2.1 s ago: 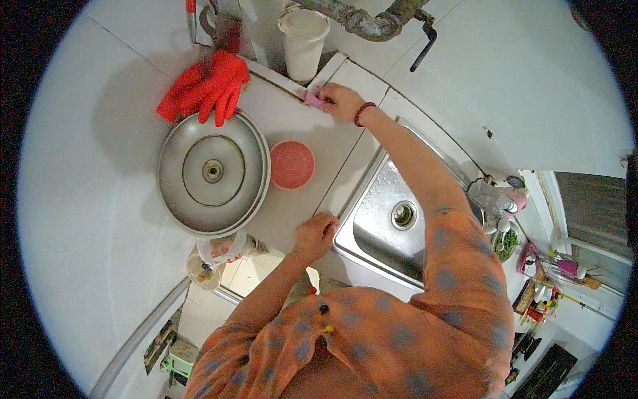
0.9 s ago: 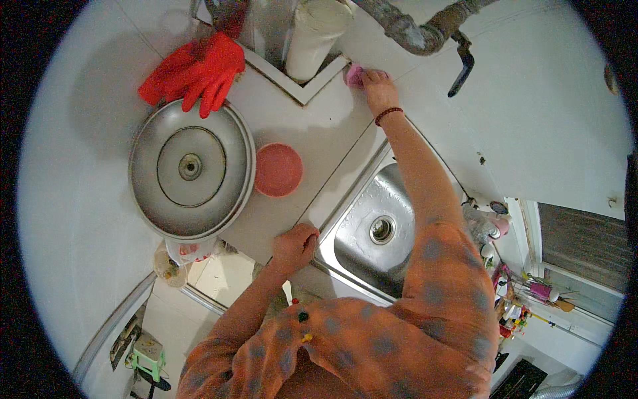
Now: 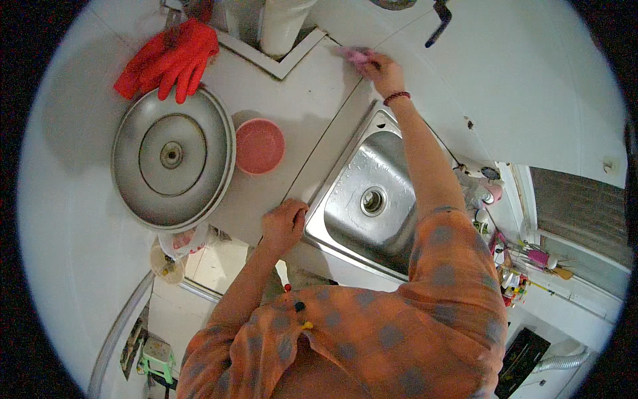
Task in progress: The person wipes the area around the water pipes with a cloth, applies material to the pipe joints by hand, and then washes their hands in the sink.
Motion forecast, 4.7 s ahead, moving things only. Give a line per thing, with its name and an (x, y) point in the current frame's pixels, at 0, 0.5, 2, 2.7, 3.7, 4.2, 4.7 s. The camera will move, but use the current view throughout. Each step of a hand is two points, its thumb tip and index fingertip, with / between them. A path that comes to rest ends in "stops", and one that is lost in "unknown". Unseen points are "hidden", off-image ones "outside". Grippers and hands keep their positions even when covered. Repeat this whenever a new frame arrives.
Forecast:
pink cloth: (356, 57) (312, 112) (350, 291) hidden hidden hidden hidden
left hand: (301, 213)/(304, 208) (301, 212)/(303, 209) (276, 292)/(268, 283) (187, 384)/(188, 380) outside outside outside
right hand: (365, 65)/(365, 56) (328, 107)/(329, 103) (314, 213)/(314, 206) (165, 371)/(164, 365) outside outside outside

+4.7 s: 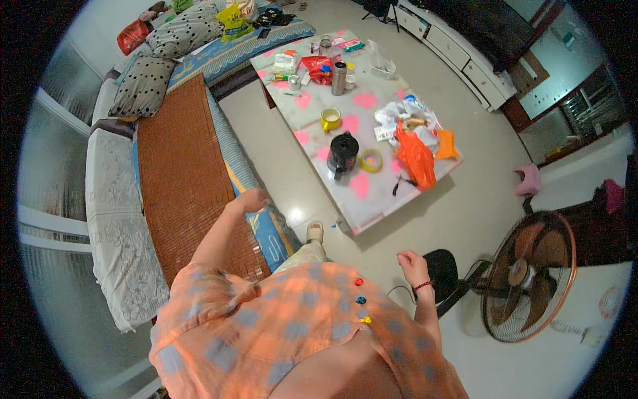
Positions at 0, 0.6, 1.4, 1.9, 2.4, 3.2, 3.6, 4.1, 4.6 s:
white tissue sheet: hidden hidden hidden (258, 15) (251, 18) (239, 38) (252, 24) (240, 19) (217, 46)
small crumpled white tissue: hidden (323, 40) (323, 40) (323, 40) (323, 40) (326, 38) (292, 19) (250, 17) hidden
left hand: (265, 204)/(263, 201) (228, 140)/(227, 143) (220, 61)/(222, 65) (259, 4)/(270, 10) (253, 17)/(256, 20) (244, 41)/(247, 34) (257, 23)/(261, 18) (249, 18)/(251, 20) (218, 43)/(222, 45)
right hand: (401, 257)/(401, 255) (305, 104)/(308, 108) (283, 66)/(287, 63) (267, 12)/(263, 16) (252, 13)/(255, 16) (321, 40)/(327, 43) (292, 21)/(293, 24) (248, 16)/(246, 17) (260, 36)/(271, 36)

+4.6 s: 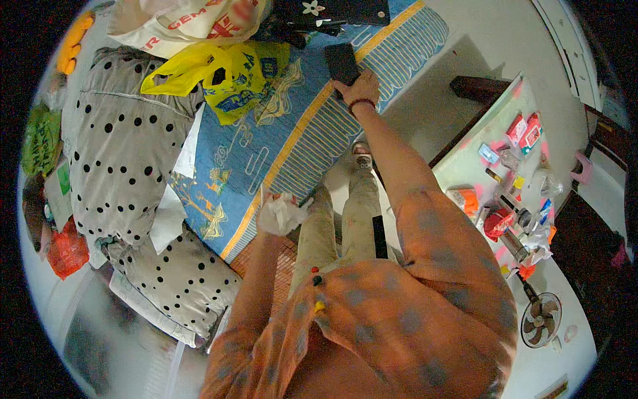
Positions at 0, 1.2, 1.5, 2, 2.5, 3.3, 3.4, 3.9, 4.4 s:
white tissue sheet: (285, 213) (443, 187) (473, 206) (514, 233) (542, 255) (502, 266) (497, 267) (491, 271) (476, 284)
left hand: (268, 191)/(284, 194) (418, 237)/(426, 215) (494, 271)/(515, 264) (526, 320)/(535, 303) (528, 300)/(551, 294) (522, 324)/(527, 310) (515, 330)/(518, 315) (525, 312)/(522, 304) (503, 326)/(502, 314)
right hand: (336, 83)/(364, 72) (482, 198)/(460, 190) (492, 267)/(472, 239) (511, 303)/(510, 284) (541, 320)/(548, 306) (521, 315)/(530, 327) (525, 315)/(536, 311) (486, 353)/(508, 339) (486, 337)/(499, 332)

